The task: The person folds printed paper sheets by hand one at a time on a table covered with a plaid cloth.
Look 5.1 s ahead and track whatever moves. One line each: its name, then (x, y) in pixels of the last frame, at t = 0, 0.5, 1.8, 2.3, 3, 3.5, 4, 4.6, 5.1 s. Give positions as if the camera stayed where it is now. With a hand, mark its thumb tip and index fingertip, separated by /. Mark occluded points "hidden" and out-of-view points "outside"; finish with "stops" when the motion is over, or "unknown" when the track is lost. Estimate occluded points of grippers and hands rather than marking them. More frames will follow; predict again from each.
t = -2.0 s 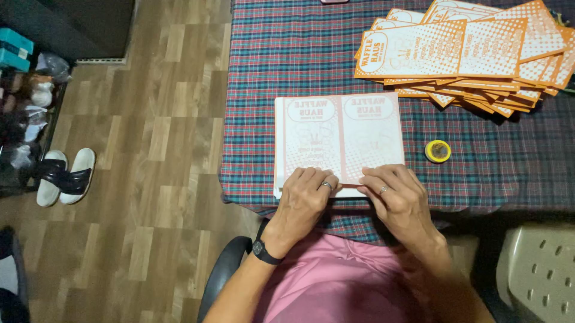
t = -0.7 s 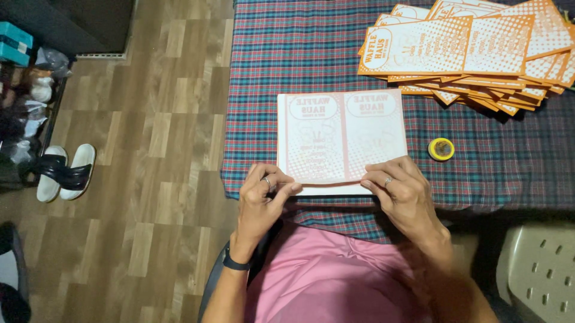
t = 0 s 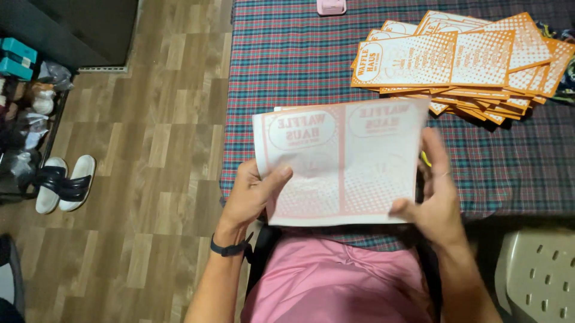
white sheet with orange Waffle Haus print: (341, 163) (344, 172) (342, 146) stops
left hand: (290, 169)/(295, 161) (308, 174)/(306, 165) (287, 163)/(287, 161) (283, 161)/(281, 156) (337, 199)/(340, 192) (340, 193)/(338, 196) (343, 195)/(342, 195) (297, 196)/(291, 194) (295, 197)/(292, 196)
right hand: (391, 209)/(429, 134) (381, 175)/(399, 155) (389, 179)/(392, 170) (388, 178)/(391, 170) (385, 176)/(389, 172) (359, 193)/(358, 189) (354, 197)/(351, 194) stops

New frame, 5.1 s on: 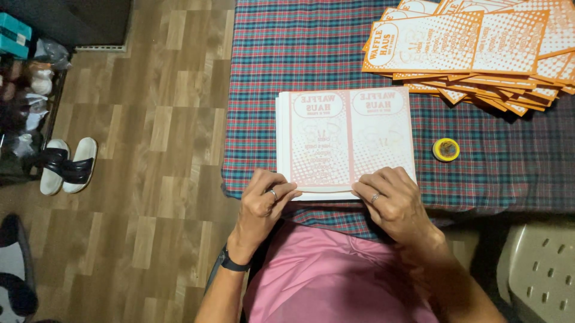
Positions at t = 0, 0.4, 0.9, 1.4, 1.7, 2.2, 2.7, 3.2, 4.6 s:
left hand: (299, 188)/(295, 187) (298, 189)/(293, 188) (297, 190)/(290, 189) (298, 181)/(287, 186) (298, 181)/(285, 188) (298, 181)/(285, 189) (299, 181)/(285, 188) (298, 183)/(304, 188) (351, 233)/(355, 181)
right hand: (360, 189)/(354, 187) (358, 189)/(354, 189) (356, 190)/(354, 190) (354, 180)/(356, 180) (356, 178)/(358, 175) (358, 177)/(358, 175) (356, 178)/(356, 174) (356, 179)/(358, 177) (377, 183)/(375, 177)

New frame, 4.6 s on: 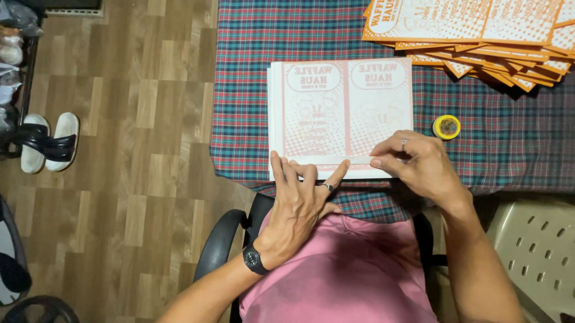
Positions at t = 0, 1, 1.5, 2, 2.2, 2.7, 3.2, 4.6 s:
small round yellow cap: (447, 127) (447, 127) (447, 127) (447, 127) (447, 127) (447, 127) (447, 124) (356, 156)
left hand: (344, 212)/(350, 159) (343, 209)/(365, 156) (338, 205)/(359, 157) (339, 204)/(359, 158) (342, 202)/(360, 156) (310, 178)/(360, 158) (318, 178)/(361, 156) (329, 194)/(334, 158)
right hand: (373, 161)/(371, 155) (381, 161)/(385, 154) (400, 160)/(404, 151) (396, 159)/(399, 150) (395, 158)/(398, 153) (398, 158)/(405, 152) (432, 131)/(449, 127) (349, 167)/(348, 158)

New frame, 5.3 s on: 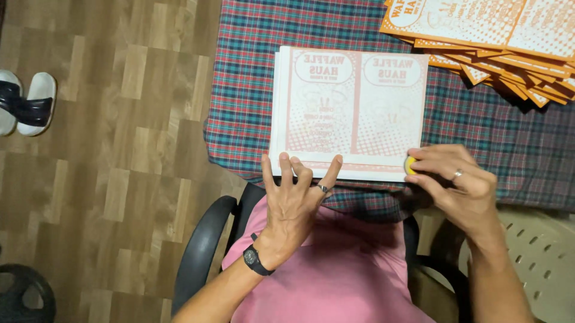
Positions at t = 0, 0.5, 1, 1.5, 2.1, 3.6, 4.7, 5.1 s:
small round yellow cap: (415, 165) (358, 163) (373, 166) (341, 163) (319, 161) (329, 167) (253, 129) (253, 129)
left hand: (326, 189)/(338, 161) (331, 192)/(319, 158) (335, 196)/(334, 160) (331, 191)/(319, 156) (334, 198)/(325, 157) (344, 181)/(338, 164) (302, 159)/(291, 166) (313, 167)/(310, 166)
right hand: (406, 174)/(408, 166) (346, 176)/(351, 146) (362, 178)/(369, 148) (328, 176)/(333, 147) (308, 175)/(320, 130) (348, 173)/(350, 166) (347, 178)/(349, 168) (348, 165)/(348, 159)

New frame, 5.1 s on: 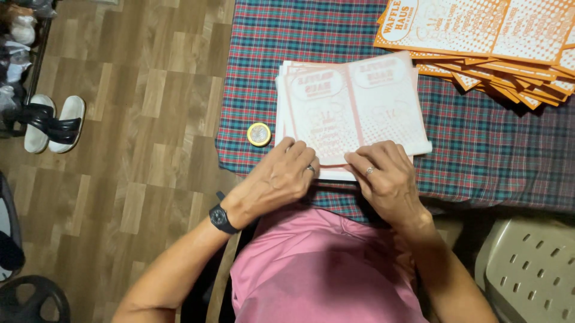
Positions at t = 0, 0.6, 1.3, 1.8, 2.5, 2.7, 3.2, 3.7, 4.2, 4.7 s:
white sheet with orange Waffle Haus print: (354, 111) (338, 110) (342, 103) (346, 104) stops
left hand: (313, 166)/(310, 165) (332, 169)/(334, 160) (350, 171)/(343, 175) (371, 174)/(367, 166) (365, 174)/(364, 180) (369, 175)/(367, 177) (383, 163)/(371, 160) (382, 160)/(369, 159) (380, 160)/(368, 160) (381, 162)/(373, 154)
right hand: (346, 165)/(346, 158) (381, 143)/(378, 142) (388, 170)/(386, 167) (391, 170)/(390, 170) (388, 174)/(388, 168) (390, 173)/(388, 171) (390, 167)/(390, 166) (395, 163)/(398, 168) (394, 162)/(398, 168) (397, 174)/(390, 173)

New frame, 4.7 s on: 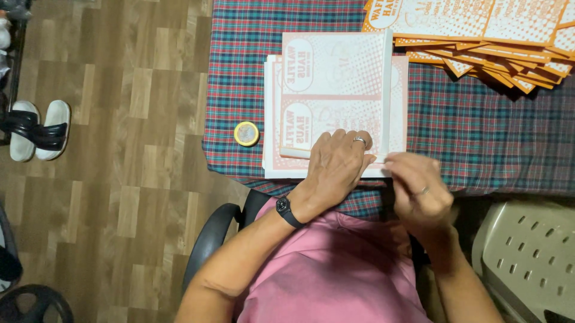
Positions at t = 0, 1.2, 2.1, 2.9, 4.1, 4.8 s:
left hand: (373, 156)/(365, 148) (298, 153)/(281, 160) (302, 164)/(300, 164) (293, 161)/(285, 151) (289, 155)/(278, 162) (307, 175)/(308, 161)
right hand: (389, 168)/(382, 168) (357, 180)/(355, 163) stops

